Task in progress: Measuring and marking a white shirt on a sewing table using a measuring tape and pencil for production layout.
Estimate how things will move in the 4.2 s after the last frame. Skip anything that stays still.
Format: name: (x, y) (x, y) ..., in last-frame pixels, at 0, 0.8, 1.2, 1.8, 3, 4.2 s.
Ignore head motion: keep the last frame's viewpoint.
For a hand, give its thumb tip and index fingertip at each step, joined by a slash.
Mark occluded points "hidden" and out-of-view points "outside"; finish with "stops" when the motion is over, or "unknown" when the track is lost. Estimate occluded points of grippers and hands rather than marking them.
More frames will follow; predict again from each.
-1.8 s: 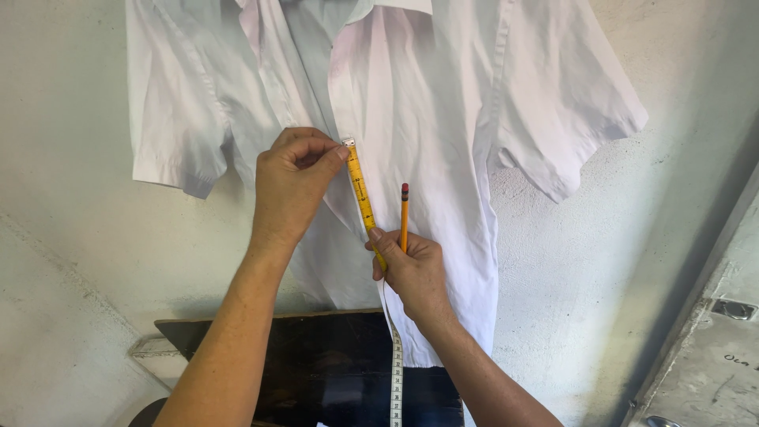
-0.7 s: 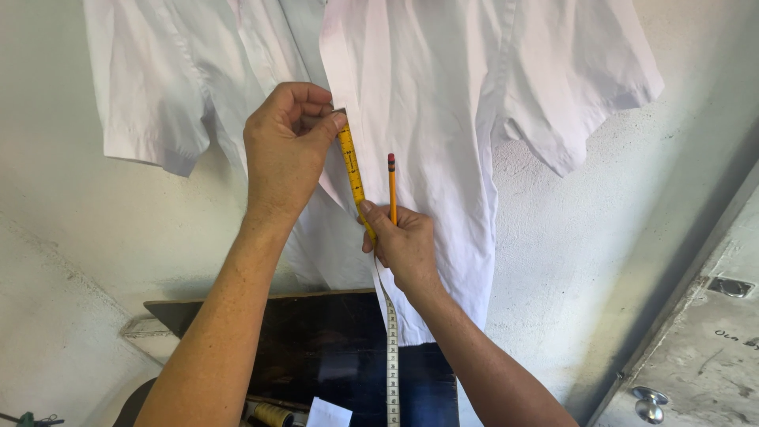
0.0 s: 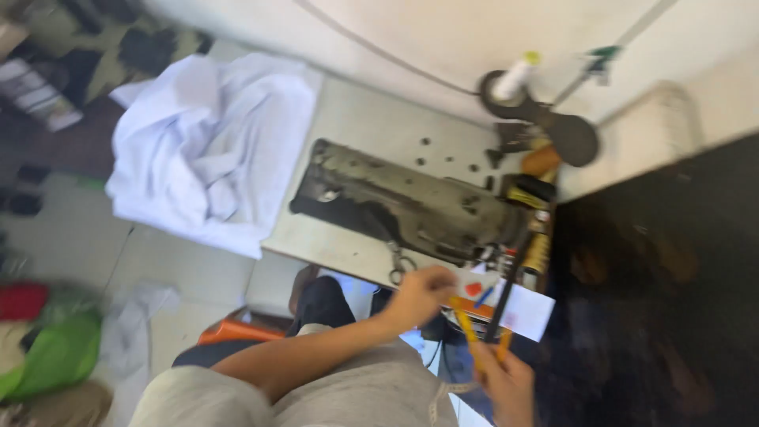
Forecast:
yellow measuring tape: (466, 325) (265, 204) (258, 200) (246, 213) (243, 204) (245, 204)
orange pencil with eraser: (504, 344) (260, 239) (253, 231) (315, 226) (306, 221) (292, 198)
left hand: (451, 291)/(456, 285) (274, 167)/(273, 168) (262, 211)/(263, 187) (248, 212)/(257, 198) (243, 211)/(254, 192) (244, 213)/(255, 191)
right hand: (477, 346)/(476, 359) (257, 236)/(265, 223) (244, 233)/(254, 221) (297, 230)/(293, 230) (294, 209)/(293, 207) (272, 187)/(271, 184)

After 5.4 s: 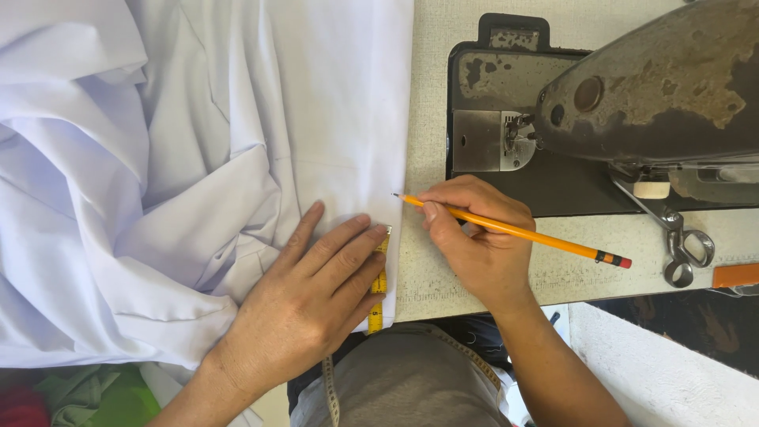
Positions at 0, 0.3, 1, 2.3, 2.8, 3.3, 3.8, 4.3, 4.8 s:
yellow measuring tape: (377, 302) (377, 304) (384, 233) (393, 214) (376, 238) (378, 240) (371, 276) stops
orange pencil with eraser: (512, 229) (505, 237) (411, 295) (577, 246) (502, 159) (444, 243) (402, 264) (394, 267) (395, 279)
white unfinished shirt: (202, 184) (202, 184) (202, 184) (202, 184) (202, 184) (202, 184) (140, 135) (137, 117) (121, 130)
left hand: (386, 293)/(383, 260) (386, 294)/(383, 258) (374, 191)/(390, 100) (396, 236)/(393, 181) (386, 256)/(376, 191) (389, 259)/(378, 194) outside outside outside
right hand: (429, 203)/(422, 201) (421, 208)/(415, 206) (381, 292)/(385, 250) (538, 231)/(472, 228) (414, 145)/(403, 137) (401, 191)/(396, 160) (357, 231)/(362, 195) (346, 239)/(358, 203) (345, 251)/(356, 214)

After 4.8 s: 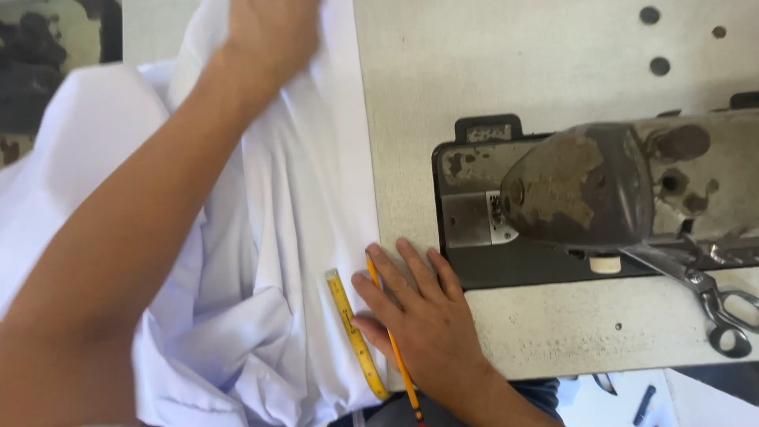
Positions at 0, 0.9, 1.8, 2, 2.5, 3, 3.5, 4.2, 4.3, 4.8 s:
yellow measuring tape: (358, 344) (355, 389) (357, 306) (359, 314) (353, 332) (347, 334) (346, 330) (343, 309) stops
orange pencil with eraser: (394, 339) (384, 411) outside outside outside (456, 254) (461, 258) (460, 260) (456, 260) (455, 269)
white unfinished shirt: (196, 225) (198, 277) stops
left hand: (288, 4)/(308, 7) (333, 306)/(322, 301) (366, 341)/(357, 275) (364, 333)/(358, 287) (366, 347)/(364, 296) (366, 353)/(356, 293) (365, 351)/(355, 293) (360, 323)/(351, 269) stops
right hand: (351, 314)/(357, 282) (385, 377)/(379, 348) outside outside outside/(406, 413) (400, 247)/(393, 240) (404, 251)/(396, 251) (398, 250)/(389, 247) (395, 251)/(384, 250) (392, 262)/(385, 259)

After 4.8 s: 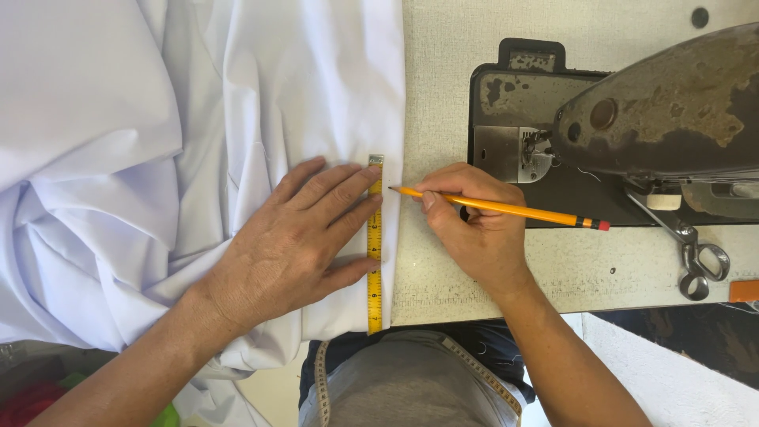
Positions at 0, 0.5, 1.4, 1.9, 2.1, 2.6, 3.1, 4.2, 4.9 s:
yellow measuring tape: (375, 241) (384, 203) (381, 207) (378, 239) (377, 238) (378, 237) (377, 239) (381, 163) (382, 172)
orange pencil with eraser: (498, 206) (456, 301) (457, 321) (497, 161) (499, 164) (501, 163) (500, 169) (434, 316) (436, 318)
left hand: (382, 260)/(380, 198) (391, 220)/(393, 155) (386, 223)/(387, 159) (387, 258)/(382, 192) (387, 256)/(383, 190) (386, 256)/(381, 190) (385, 255)/(382, 190) (385, 179)/(388, 98) (384, 186)/(388, 129)
right hand: (424, 196)/(419, 191) (413, 261)/(401, 236) (414, 282)/(405, 256) (424, 148)/(414, 149) (424, 153)/(413, 150) (426, 150)/(415, 143) (427, 157)/(413, 155) (403, 274)/(390, 252) (399, 275)/(389, 252)

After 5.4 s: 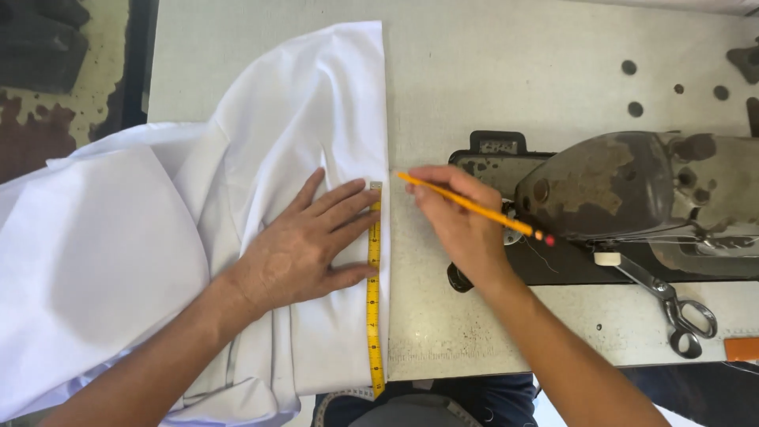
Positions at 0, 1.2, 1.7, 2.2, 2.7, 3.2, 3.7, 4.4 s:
yellow measuring tape: (374, 259) (373, 257) (372, 257) (372, 258) (365, 248) (496, 272) (517, 270) (514, 264)
orange pencil with eraser: (477, 209) (459, 198) (456, 200) (461, 206) (436, 373) (523, 418) (541, 419) (546, 419)
white unfinished shirt: (208, 249) (208, 249) (208, 249) (208, 249) (208, 249) (191, 256) (194, 239) (195, 281)
left hand: (378, 270)/(377, 215) (376, 270)/(375, 216) (377, 271)/(373, 221) (377, 271)/(373, 221) (367, 238)/(364, 191) (345, 163)/(345, 120) (365, 163)/(337, 77) (411, 324)/(399, 204)
right hand: (417, 191)/(409, 175) (404, 185)/(391, 185) (400, 181)/(391, 183) (403, 189)/(392, 190) (402, 335)/(395, 302) (488, 378)/(492, 354) (522, 372)/(521, 357) (528, 376)/(526, 360)

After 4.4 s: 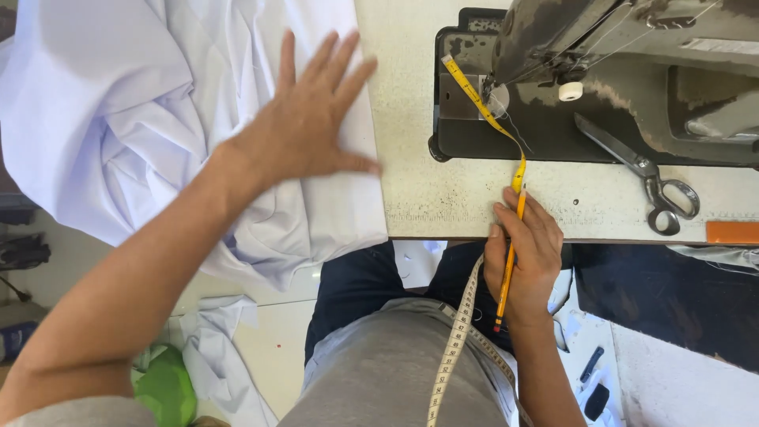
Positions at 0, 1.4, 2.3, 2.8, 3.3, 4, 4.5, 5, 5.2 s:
yellow measuring tape: (489, 116) (396, 104) (378, 114) (366, 81) (366, 104) (371, 90) stops
orange pencil with eraser: (510, 261) (384, 227) (374, 243) (364, 228) (395, 164) (405, 156) (405, 156) (404, 151) (427, 141)
white unfinished shirt: (196, 125) (237, 100) (226, 119) stops
left hand: (389, 175)/(379, 56) outside (380, 72)/(376, 81) (369, 59)/(378, 16) (372, 101)/(374, 62) (376, 103)/(378, 46) (374, 101)/(376, 39) (372, 105)/(375, 40) (370, 107)/(375, 43)
right hand: (497, 225)/(496, 210) (376, 201)/(363, 184) (357, 208)/(339, 201) (353, 199)/(329, 191) (382, 137)/(372, 118) (386, 130)/(374, 108) (386, 131)/(374, 108) (385, 131)/(374, 106) (399, 112)/(384, 87)

